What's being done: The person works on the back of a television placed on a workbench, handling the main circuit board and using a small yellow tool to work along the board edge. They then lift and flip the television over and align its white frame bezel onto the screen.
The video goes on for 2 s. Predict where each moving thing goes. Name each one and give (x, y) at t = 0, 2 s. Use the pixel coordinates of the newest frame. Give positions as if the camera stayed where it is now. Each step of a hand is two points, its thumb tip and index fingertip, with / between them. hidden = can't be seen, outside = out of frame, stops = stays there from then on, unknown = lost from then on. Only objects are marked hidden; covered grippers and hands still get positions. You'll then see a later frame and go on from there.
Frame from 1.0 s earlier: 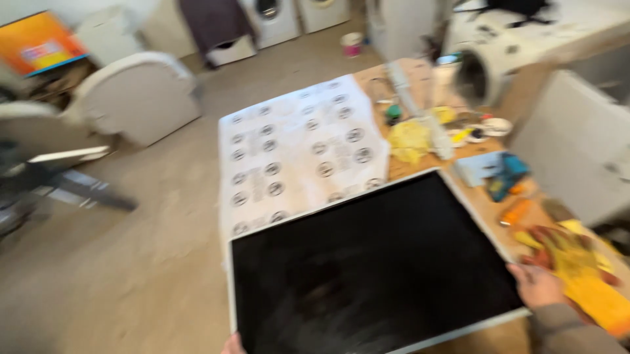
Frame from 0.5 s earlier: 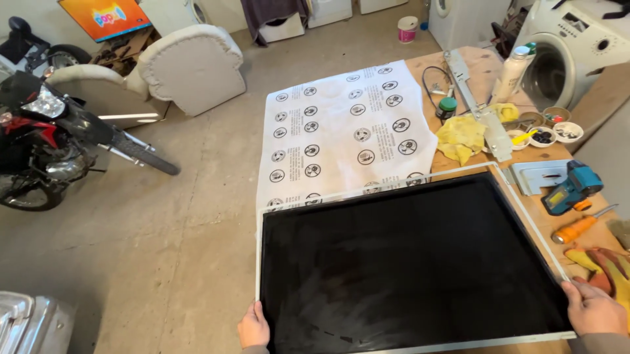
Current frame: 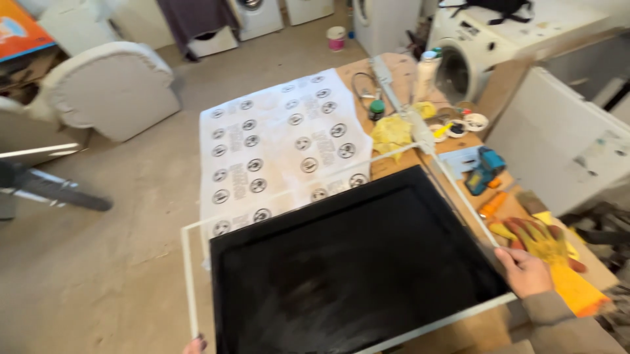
white rectangular TV frame bezel: (335, 261) (326, 212)
left hand: (193, 334)/(196, 330) (79, 335)/(120, 314)

